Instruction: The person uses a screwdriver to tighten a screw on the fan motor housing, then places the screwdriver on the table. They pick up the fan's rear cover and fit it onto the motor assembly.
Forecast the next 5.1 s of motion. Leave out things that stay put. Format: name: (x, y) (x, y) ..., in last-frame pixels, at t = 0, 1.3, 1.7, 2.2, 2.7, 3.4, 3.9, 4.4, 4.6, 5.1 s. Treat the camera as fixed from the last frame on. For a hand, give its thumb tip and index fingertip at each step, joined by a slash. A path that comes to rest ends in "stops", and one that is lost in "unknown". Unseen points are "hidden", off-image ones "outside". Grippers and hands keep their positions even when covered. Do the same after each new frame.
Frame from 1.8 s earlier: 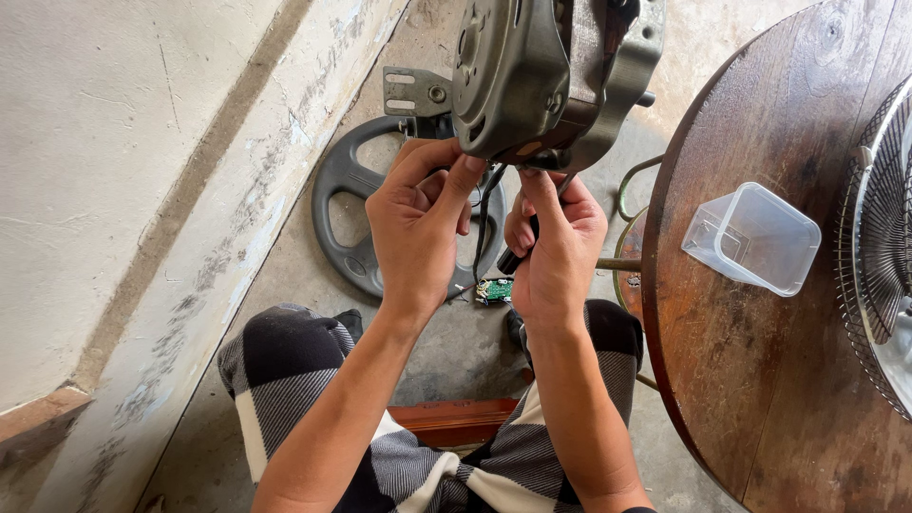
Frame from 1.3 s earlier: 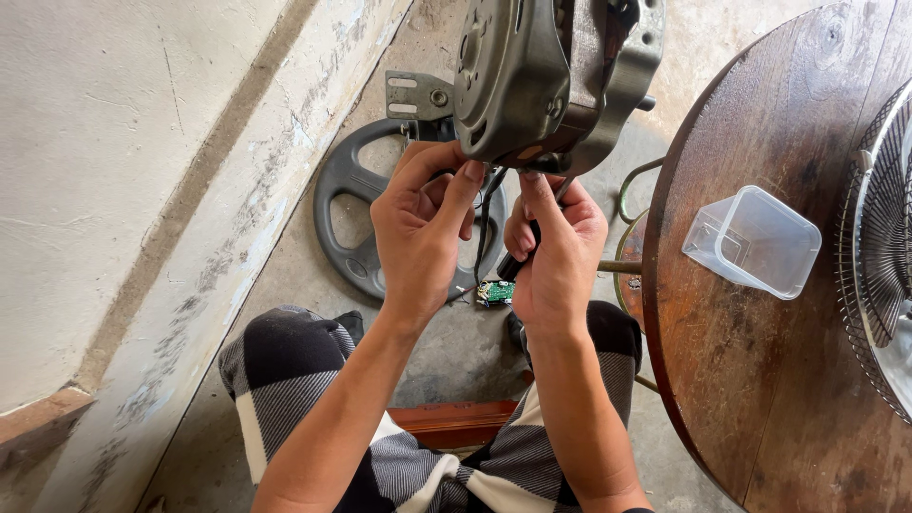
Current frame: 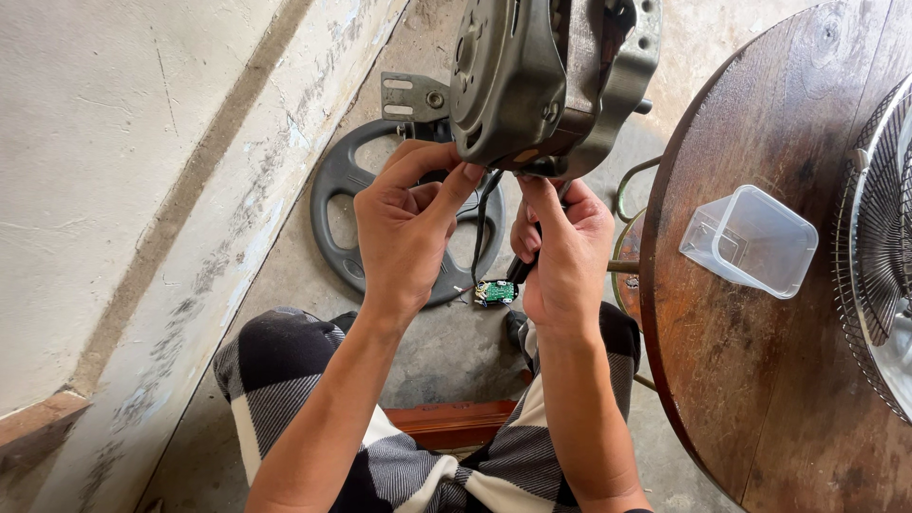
left hand: (475, 171)/(475, 152) (472, 166)/(477, 150) (474, 165)/(473, 156) (470, 165)/(474, 149) (474, 163)/(481, 143) (472, 175)/(477, 156) (476, 170)/(478, 155) (474, 175)/(478, 158) (464, 182)/(474, 160) (462, 192)/(469, 169)

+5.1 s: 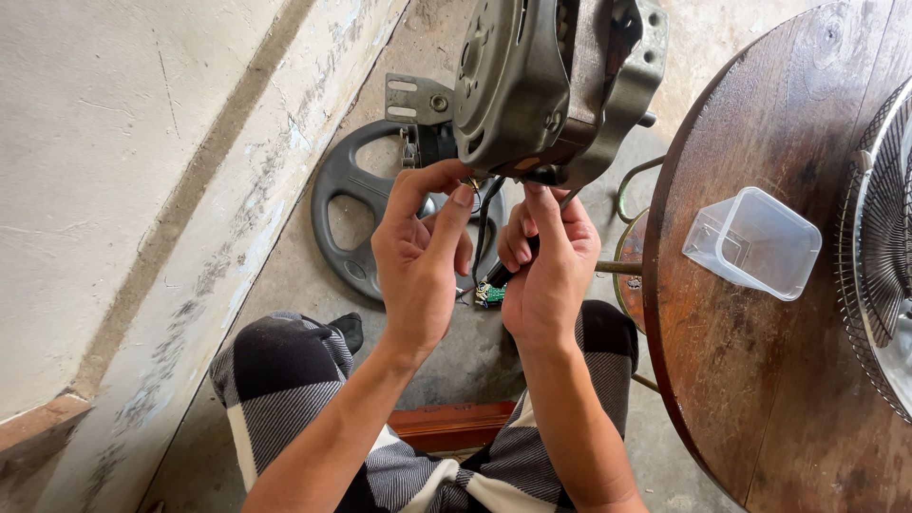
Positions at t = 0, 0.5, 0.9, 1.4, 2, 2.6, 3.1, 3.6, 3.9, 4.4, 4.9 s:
left hand: (463, 192)/(471, 168) (466, 197)/(475, 164) (465, 200)/(473, 165) (462, 200)/(470, 164) (463, 201)/(475, 163) (457, 207)/(472, 169) (465, 201)/(475, 159) (462, 202)/(473, 162) (460, 206)/(465, 165) (470, 213)/(475, 160) (455, 218)/(465, 175)
right hand: (541, 187)/(530, 194) (542, 195)/(524, 183) (547, 200)/(531, 179) (540, 203)/(527, 180) (536, 205)/(525, 181) (535, 204)/(521, 182) (532, 206)/(524, 176) stops

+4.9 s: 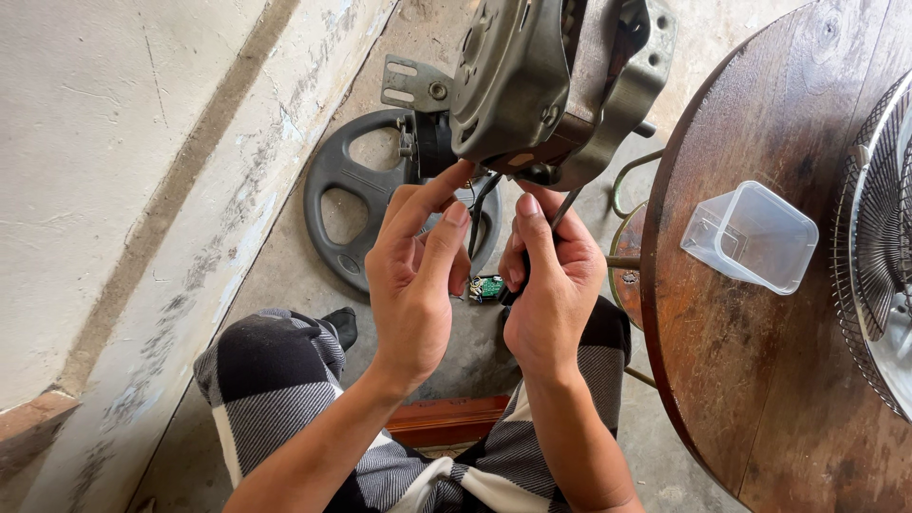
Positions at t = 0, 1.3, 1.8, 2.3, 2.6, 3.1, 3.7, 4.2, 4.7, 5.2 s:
black-handled screwdriver: (533, 255) (538, 245) (534, 245) (551, 214) (565, 208) (558, 191) (559, 187) (579, 156) (580, 166) (585, 166)
left hand: (457, 213)/(467, 168) (462, 203)/(475, 158) (469, 206)/(470, 161) (448, 162)/(456, 147) (443, 155)/(446, 140) (442, 147)/(444, 134) (449, 148)/(449, 131) (454, 146)/(452, 127) (464, 146)/(464, 125) (466, 145)/(465, 121)
right hand: (531, 204)/(522, 175) (517, 212)/(521, 171) (510, 218)/(515, 178) (530, 218)/(537, 179) (547, 206)/(555, 176) (553, 193)/(547, 161) (554, 183)/(550, 152) (560, 172)/(576, 141) (564, 186)/(575, 148) (571, 175)/(582, 152)

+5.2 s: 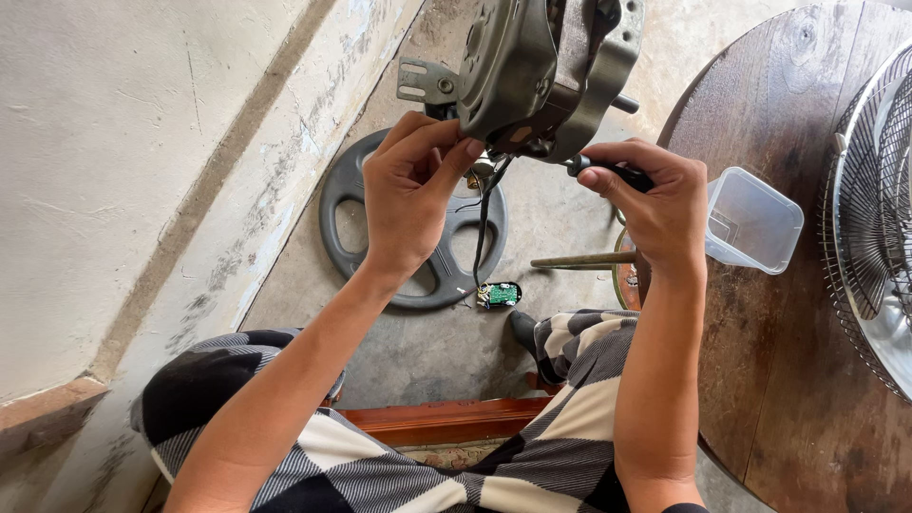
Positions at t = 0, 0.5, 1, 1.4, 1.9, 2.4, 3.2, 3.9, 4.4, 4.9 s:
right hand: (576, 175)/(586, 154) (582, 165)/(583, 161) (570, 190)/(579, 157) (568, 190)/(575, 156) (573, 183)/(581, 153) (577, 177)/(575, 159) (580, 162)/(565, 181) (576, 183)/(588, 157) (579, 184)/(585, 161) (575, 192)/(585, 167)

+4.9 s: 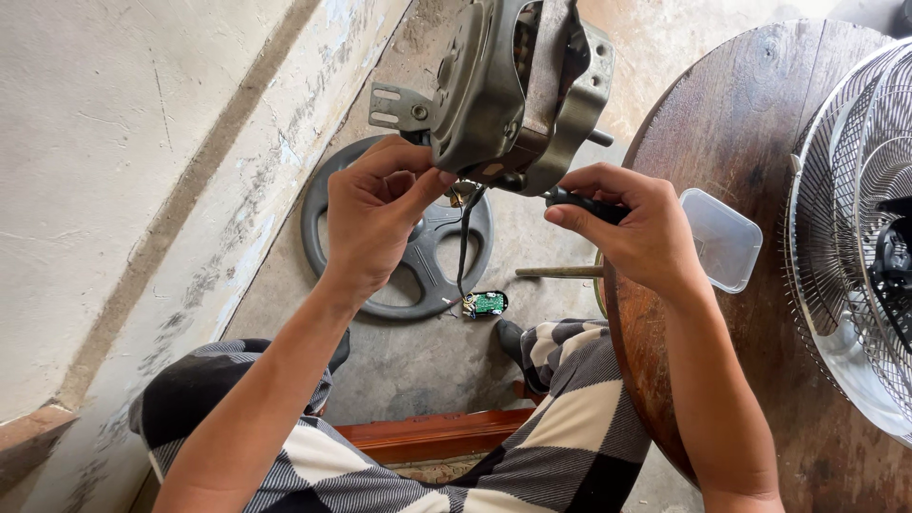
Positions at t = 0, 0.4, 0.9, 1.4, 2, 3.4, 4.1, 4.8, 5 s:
right hand: (551, 215)/(561, 189) (557, 204)/(560, 192) (559, 194)/(551, 215) (549, 215)/(562, 189) (553, 207)/(557, 193) (558, 206)/(566, 177) (564, 200)/(563, 179) (567, 183)/(562, 187) (563, 185)/(557, 193)

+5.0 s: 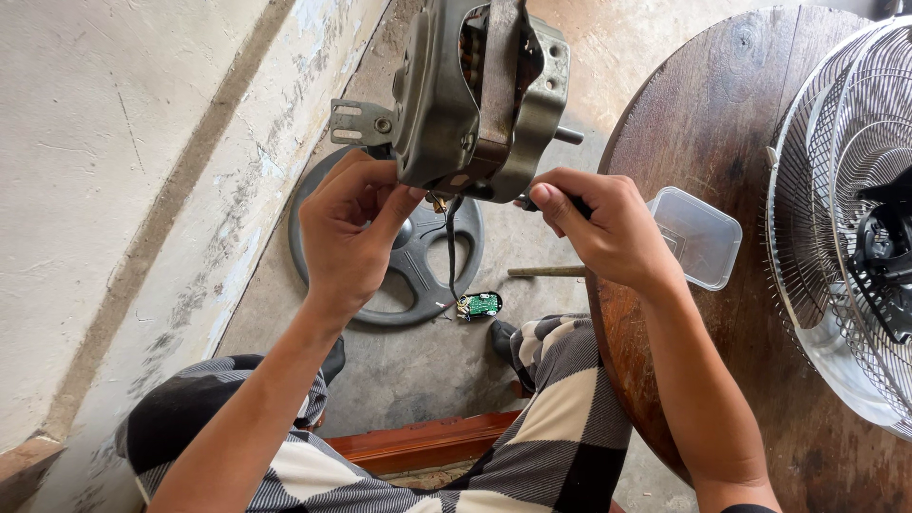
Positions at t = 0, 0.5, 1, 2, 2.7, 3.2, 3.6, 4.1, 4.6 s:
left hand: (420, 190)/(417, 177) (414, 182)/(419, 175) (411, 190)/(424, 192) (409, 186)/(415, 193) (409, 187)/(416, 194) (410, 186)/(415, 194) (411, 188)/(405, 205) (412, 188)/(407, 205) (415, 190)/(410, 210)
right hand: (532, 190)/(529, 198) (523, 209)/(530, 180) (526, 212)/(534, 180) (529, 214)/(532, 185) (535, 195)/(528, 206) (524, 214)/(535, 189) (528, 209)/(533, 193) (533, 201)/(529, 206) (536, 193)/(529, 228)

